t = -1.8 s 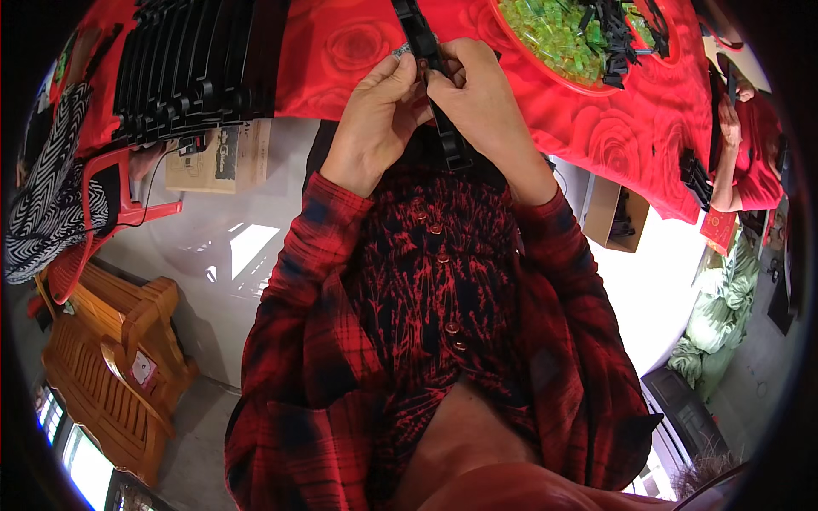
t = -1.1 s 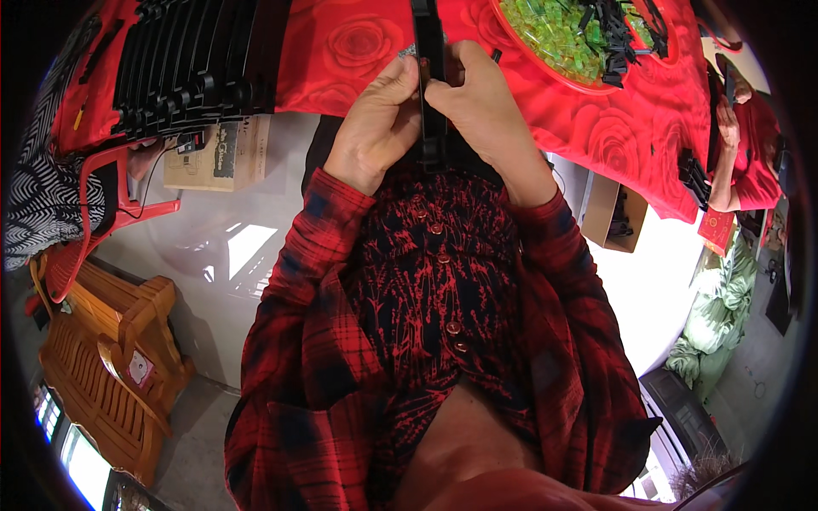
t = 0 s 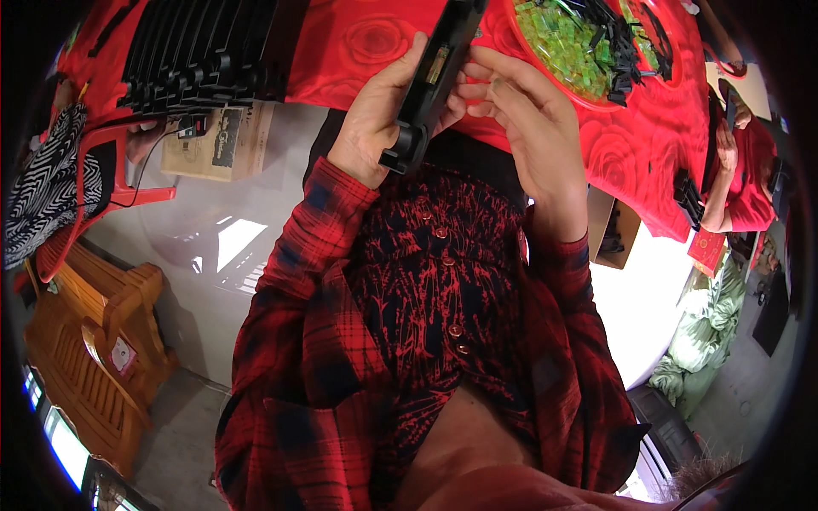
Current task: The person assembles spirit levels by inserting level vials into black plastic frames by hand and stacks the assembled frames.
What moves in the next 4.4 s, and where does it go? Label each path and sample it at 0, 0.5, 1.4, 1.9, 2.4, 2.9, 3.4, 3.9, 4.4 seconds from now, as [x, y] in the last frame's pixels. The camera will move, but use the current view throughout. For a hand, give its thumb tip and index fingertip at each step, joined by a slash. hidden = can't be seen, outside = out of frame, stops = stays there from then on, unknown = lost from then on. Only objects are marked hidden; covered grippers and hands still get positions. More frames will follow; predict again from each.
black plastic spirit level frame: [435, 77] [461, 93] [451, 84] [427, 95] [425, 99] [440, 99] [450, 104] [448, 106] [444, 98]
small black plastic strip: [512, 70] [512, 70] [512, 70] [512, 70] [512, 70] [515, 85] [522, 100] [502, 107] [493, 103]
left hand: [403, 33]/[454, 48] [426, 43]/[493, 66] [426, 65]/[464, 68] [407, 83]/[434, 73] [406, 71]/[434, 63] [420, 73]/[452, 71] [431, 70]/[468, 77] [465, 103]/[476, 93] [472, 111]/[459, 89]
right hand: [496, 81]/[474, 53] [518, 116]/[511, 78] [452, 101]/[476, 72] [425, 108]/[443, 91] [510, 82]/[521, 69] [524, 75]/[525, 77] [533, 78]/[516, 65] [516, 99]/[509, 85] [509, 95]/[501, 92]

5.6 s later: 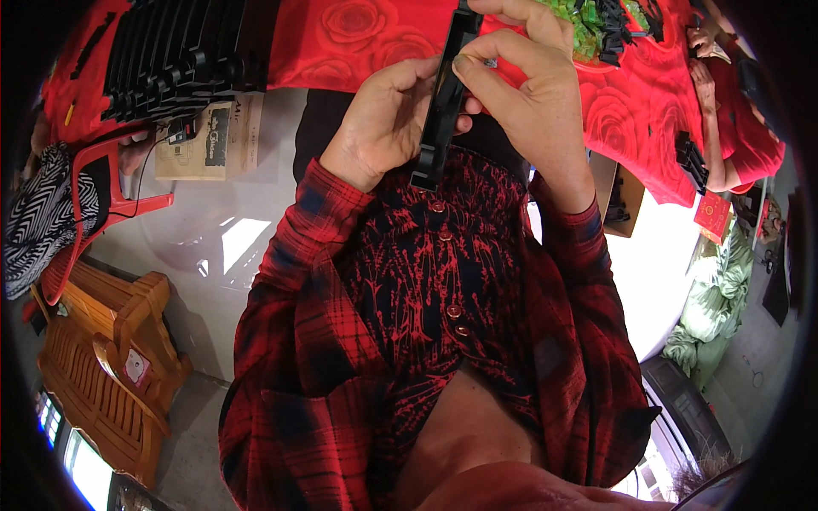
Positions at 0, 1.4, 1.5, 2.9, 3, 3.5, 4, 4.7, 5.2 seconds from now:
black plastic spirit level frame: [447, 92] [451, 101] [451, 102] [468, 75] [467, 75] [465, 67] [467, 68] [475, 70] [471, 64]
left hand: [426, 55]/[468, 69] [436, 67]/[474, 78] [436, 68]/[474, 78] [467, 86]/[474, 93] [466, 86]/[474, 91] [461, 78]/[473, 76] [461, 80]/[467, 82] [467, 80]/[473, 87] [462, 68]/[465, 67]
right hand: [470, 66]/[477, 64] [477, 63]/[480, 60] [478, 62]/[481, 60] [489, 68]/[484, 68] [490, 69]/[482, 64] [504, 50]/[528, 14] [487, 55]/[527, 10] [495, 59]/[541, 17] [492, 49]/[534, 12]

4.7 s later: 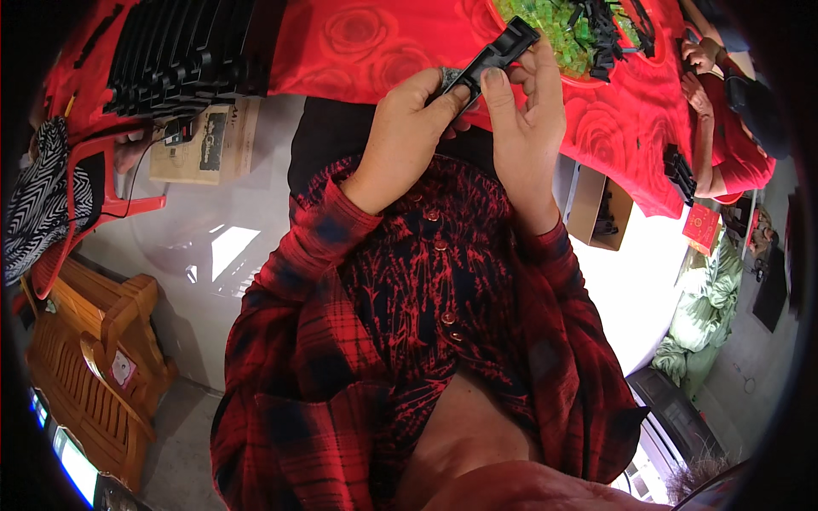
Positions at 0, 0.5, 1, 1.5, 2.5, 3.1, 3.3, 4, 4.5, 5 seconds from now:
black plastic spirit level frame: [469, 83] [466, 77] [469, 86] [485, 86] [478, 87] [464, 60] [466, 44] [412, 43] [454, 69] [462, 82]
left hand: [461, 92]/[466, 100] [457, 81]/[460, 80] [467, 87]/[461, 98] [452, 123]/[475, 89] [464, 98]/[466, 100] [418, 27]/outside [380, 52]/[353, 40] [408, 46]/[419, 50] [450, 81]/[449, 81] [457, 87]/[460, 91]
right hand: [489, 73]/[534, 34] [486, 63]/[528, 28] [486, 83]/[551, 42] [524, 53]/[546, 27] [504, 69]/[552, 37] [539, 79]/[533, 67] [544, 77]/[538, 66] [462, 120]/[458, 87] outside [565, 13]/outside

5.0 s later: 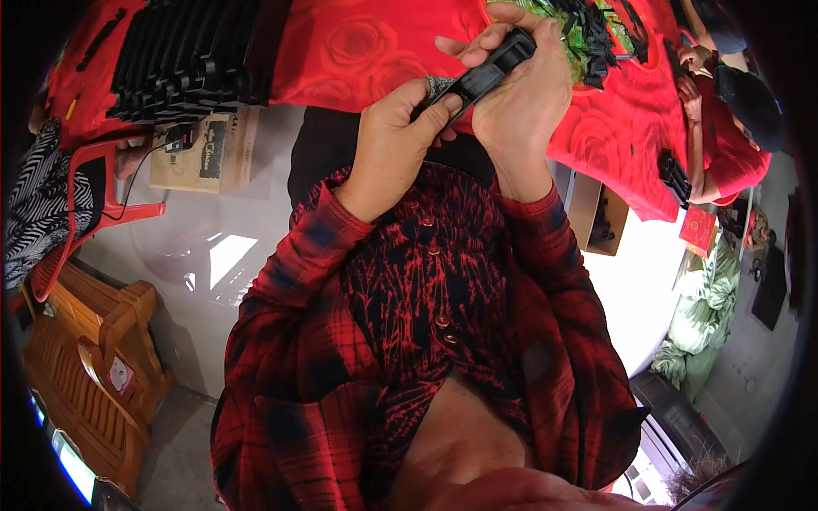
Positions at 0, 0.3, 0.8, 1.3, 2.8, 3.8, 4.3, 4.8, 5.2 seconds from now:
black plastic spirit level frame: [460, 95] [466, 100] [466, 97] [476, 106] [426, 95] [428, 43] [425, 48] stops
left hand: [455, 99]/[458, 103] [461, 105]/[460, 107] [460, 103]/[461, 111] [468, 107]/[465, 108] [420, 102]/[425, 102] [391, 67]/[372, 43] [416, 79]/[391, 50] [417, 59]/[396, 49] [419, 58]/[396, 49]
right hand: [559, 25]/[503, 11] [565, 34]/[512, 19] [549, 30]/[506, 20] [586, 42]/[527, 25] [503, 40]/[459, 36] [516, 19]/[526, 19] [462, 29]/[462, 23] [448, 33]/[447, 30] [449, 35]/[445, 33]

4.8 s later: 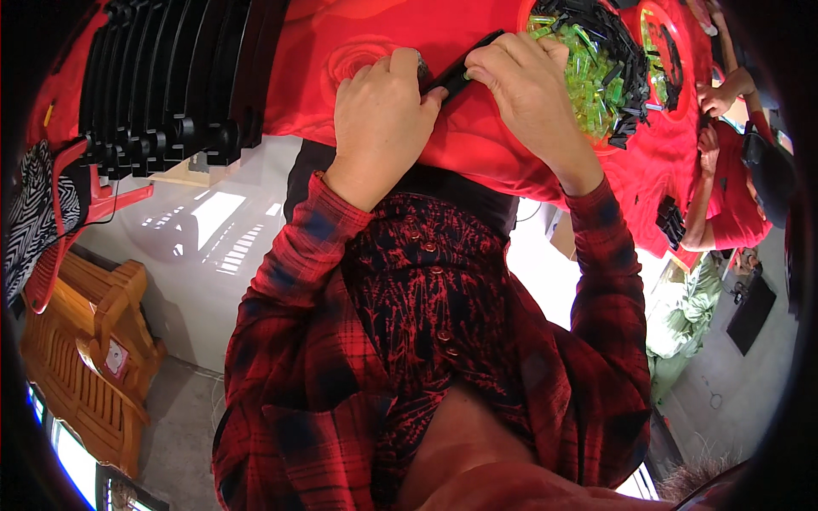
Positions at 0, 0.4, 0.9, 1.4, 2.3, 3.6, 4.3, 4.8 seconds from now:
black plastic spirit level frame: [447, 82] [449, 81] [449, 82] [448, 82] [447, 84] [426, 110] stops
yellow-green level vial: [468, 74] hidden hidden hidden hidden [533, 105] [462, 102] [457, 102]
left hand: [435, 93]/[412, 79] [437, 91]/[413, 78] [437, 92]/[415, 76] [437, 89]/[415, 75] [439, 86]/[412, 75] [405, 107]/[424, 87] [412, 129]/[404, 90] [413, 128]/[406, 96]
right hand: [477, 71]/[477, 68] [477, 70]/[473, 69] [476, 75]/[469, 71] [478, 76]/[464, 70] [479, 74]/[466, 69] [541, 106]/[545, 94] [464, 103]/[471, 101] [463, 95]/[468, 95]

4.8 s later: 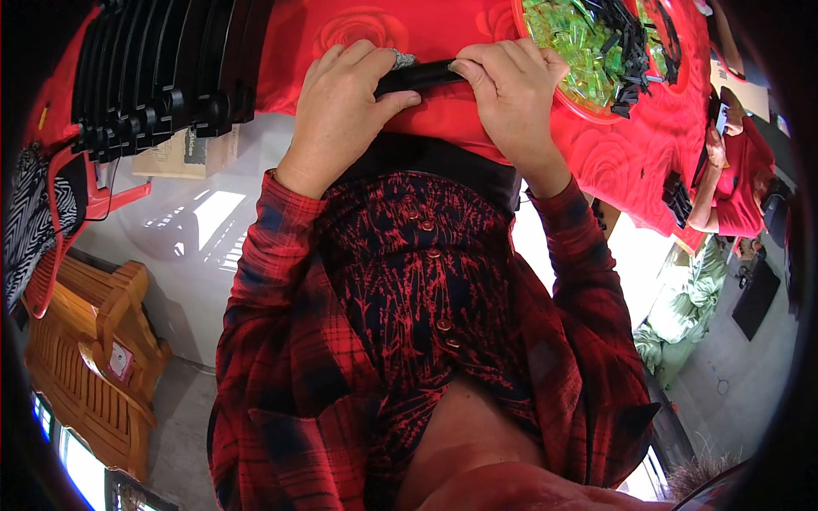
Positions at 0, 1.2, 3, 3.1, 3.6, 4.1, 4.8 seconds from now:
yellow-green level vial: [454, 69] hidden [510, 61] [511, 65] [482, 81] [461, 86] [457, 88]
left hand: [409, 97]/[400, 65] [411, 96]/[394, 67] [391, 99]/[381, 60] [399, 67]/[450, 47] [406, 93]/[415, 66] [415, 103]/[395, 81] [413, 108]/[399, 83]
right hand: [459, 62]/[465, 62] [457, 65]/[464, 62] [525, 62]/[519, 55] [532, 67]/[525, 60] [504, 79]/[503, 76] [467, 86]/[475, 83] [459, 90]/[467, 85]

